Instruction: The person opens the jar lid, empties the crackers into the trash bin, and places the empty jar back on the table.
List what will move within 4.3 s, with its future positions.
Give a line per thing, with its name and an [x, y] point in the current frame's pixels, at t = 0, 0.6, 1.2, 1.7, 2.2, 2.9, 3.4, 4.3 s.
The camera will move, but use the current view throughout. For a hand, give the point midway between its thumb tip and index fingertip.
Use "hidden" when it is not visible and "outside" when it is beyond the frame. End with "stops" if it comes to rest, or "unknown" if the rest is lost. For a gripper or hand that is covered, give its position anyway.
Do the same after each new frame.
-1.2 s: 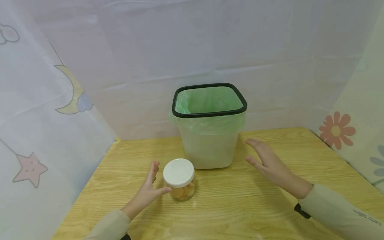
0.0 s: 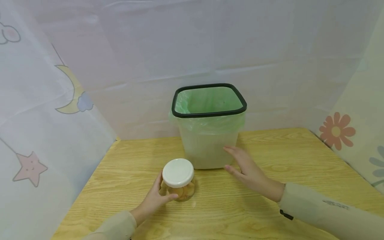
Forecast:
right hand: [227, 157] [215, 162] [204, 166] [194, 168] [187, 172] stops

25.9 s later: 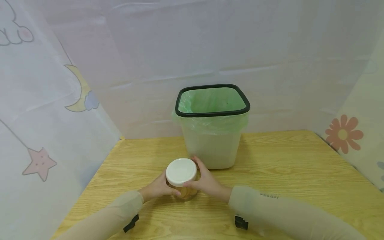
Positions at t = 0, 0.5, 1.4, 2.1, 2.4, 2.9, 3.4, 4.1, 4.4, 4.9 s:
white round jar lid: [181, 171] [181, 171] [181, 171] [181, 171] [181, 170] [184, 164] [187, 166] [195, 166] [197, 167] [200, 168]
right hand: [192, 170] [190, 173] [189, 171] [189, 170] [190, 169] [192, 164] [195, 165] [204, 166] [206, 167] [209, 168]

